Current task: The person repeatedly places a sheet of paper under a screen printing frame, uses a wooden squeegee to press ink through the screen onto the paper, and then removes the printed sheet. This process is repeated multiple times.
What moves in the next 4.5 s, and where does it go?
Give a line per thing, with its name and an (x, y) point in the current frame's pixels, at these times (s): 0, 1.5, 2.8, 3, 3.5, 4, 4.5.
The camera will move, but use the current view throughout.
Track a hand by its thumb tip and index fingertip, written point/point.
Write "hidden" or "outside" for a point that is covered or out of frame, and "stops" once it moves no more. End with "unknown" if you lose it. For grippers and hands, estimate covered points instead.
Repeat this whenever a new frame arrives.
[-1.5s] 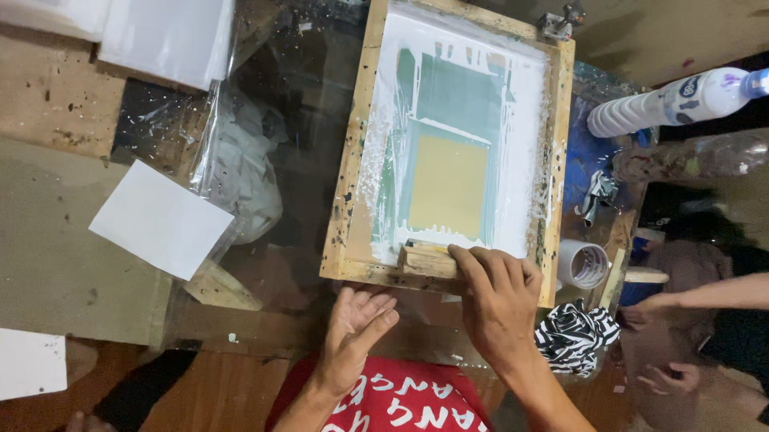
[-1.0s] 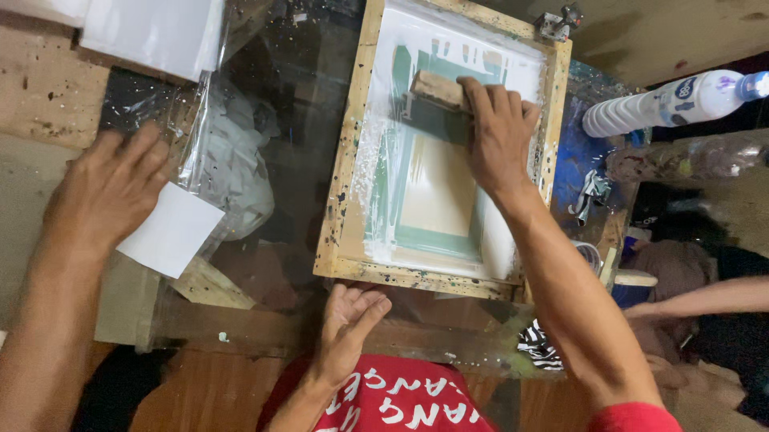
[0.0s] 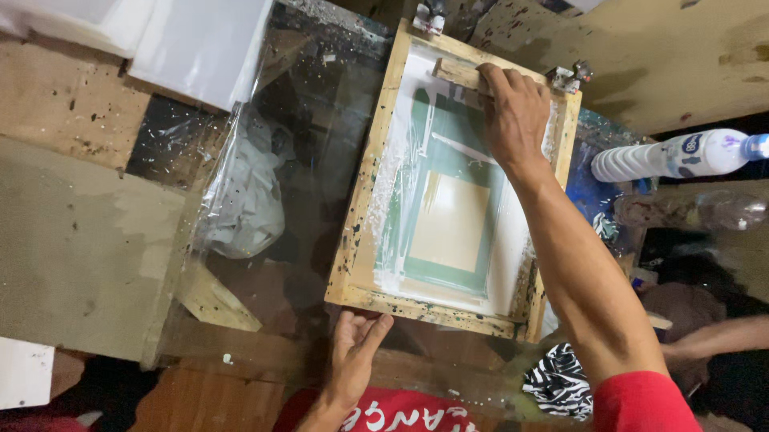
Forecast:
wooden screen printing frame: (457, 186) (458, 185) (453, 191) (455, 190) (477, 181) (599, 95) (564, 88)
wooden squeegee: (478, 78) (449, 187) (456, 143) (464, 149) (564, 306) hidden hidden
white printed sheet: hidden hidden hidden (410, 260) (430, 228) (440, 215) (446, 211)
left hand: (385, 319)/(377, 308) (387, 304)/(377, 301) (381, 303)/(372, 310) (382, 304)/(373, 313) (411, 343)/(389, 332) (428, 163)/(428, 146) (431, 153)/(425, 138)
right hand: (477, 101)/(482, 70) (452, 209)/(452, 167) (458, 178)/(459, 125) (461, 175)/(477, 132) (572, 320)/(581, 297) outside outside

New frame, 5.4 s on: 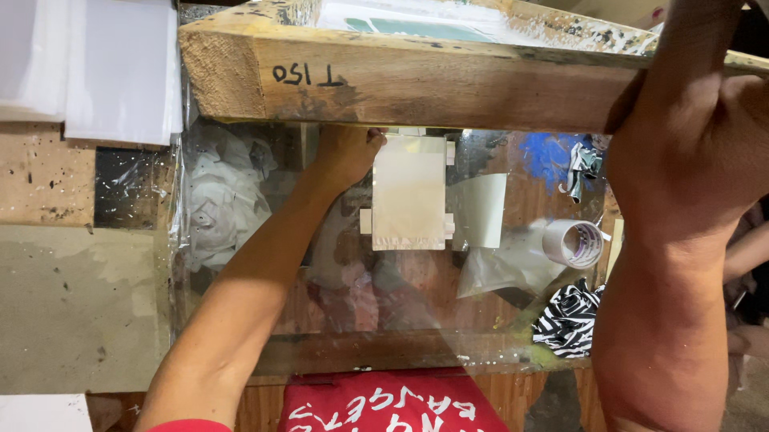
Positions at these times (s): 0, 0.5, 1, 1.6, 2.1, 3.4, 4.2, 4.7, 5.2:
wooden screen printing frame: (445, 42) (443, 46) (444, 48) (450, 62) hidden (430, 146) (406, 158) stops
wooden squeegee: hidden hidden hidden hidden hidden (539, 192) (412, 182) (412, 218) (406, 226)
white printed sheet: (408, 193) (408, 193) (410, 193) (245, 238) (159, 272) (150, 273) stops
left hand: (382, 138)/(379, 145) (387, 141)/(385, 138) (391, 148)/(394, 148) (170, 211)/(172, 202) (161, 266)/(134, 252) (405, 306)/(356, 249) (384, 351)/(351, 324) (370, 313)/(355, 307) (364, 300)/(357, 299)
right hand: (691, 73)/(672, 33) outside/(715, 115) (703, 33)/(718, 99) (684, 73)/(695, 107) unknown

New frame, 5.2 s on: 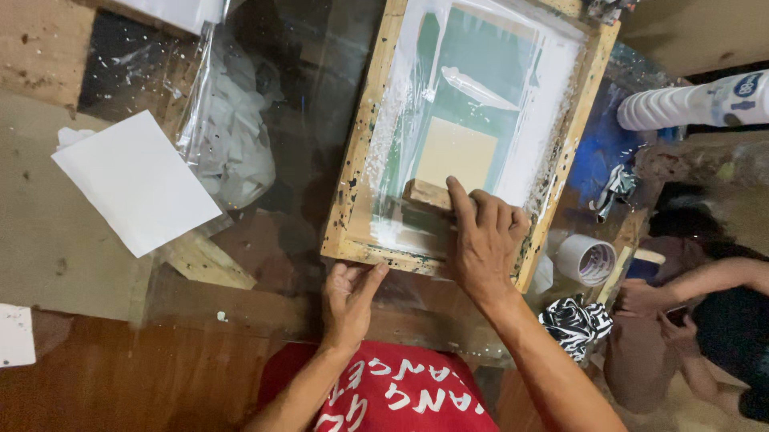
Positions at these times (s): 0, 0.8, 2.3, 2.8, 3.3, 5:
wooden screen printing frame: (471, 124) (467, 135) (509, 118) (553, 57) outside hidden
wooden squeegee: (451, 202) (471, 135) (591, 243) hidden hidden hidden
white printed sheet: hidden hidden hidden (445, 164) (445, 164) (333, 157)
left hand: (381, 269)/(372, 265) (383, 266)/(372, 256) (426, 309)/(401, 289) (434, 99)/(437, 84) (447, 99)/(445, 94) (227, 135)/(232, 106)
right hand: (463, 224)/(453, 183) (467, 167)/(477, 113) (604, 255)/(634, 222) unknown

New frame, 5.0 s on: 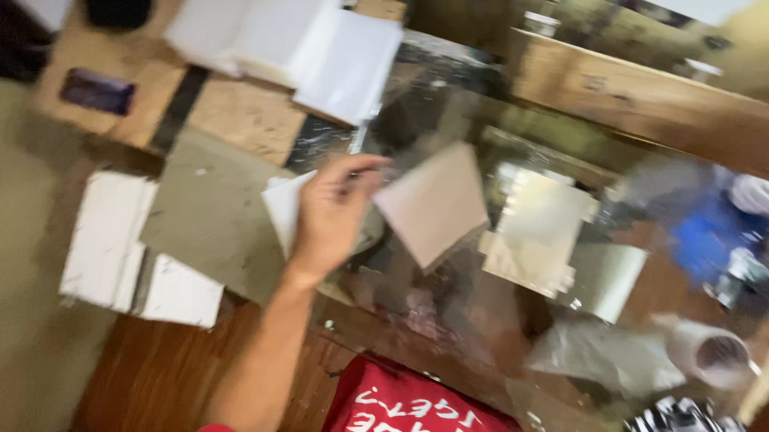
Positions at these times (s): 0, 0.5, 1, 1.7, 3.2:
wooden screen printing frame: hidden hidden (606, 124) (606, 153) (546, 191)
wooden squeegee: hidden hidden outside (724, 229) (515, 284)
white printed sheet: (433, 204) (201, 227) (198, 242) stops
left hand: (370, 179)/(376, 163) (137, 218)/(140, 208) (365, 268)/(356, 242) (493, 276)/(472, 269) (460, 332)/(436, 317)

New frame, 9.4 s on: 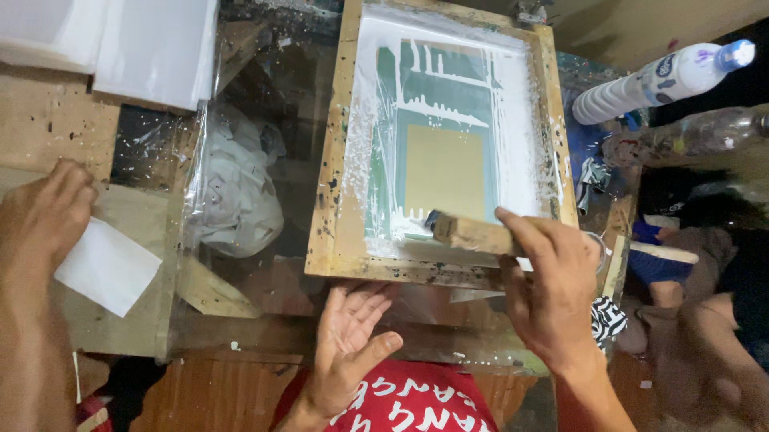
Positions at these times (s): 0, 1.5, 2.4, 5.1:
wooden screen printing frame: (442, 142) (433, 149) (431, 156) hidden
wooden squeegee: (487, 236) (419, 222) (426, 144) hidden
left hand: (395, 338)/(370, 290) (371, 286)/(366, 280) (370, 281)/(365, 277) (406, 130)/(410, 126)
right hand: (512, 258)/(508, 213) (431, 237)/(419, 203) (431, 173)/(425, 125) unknown

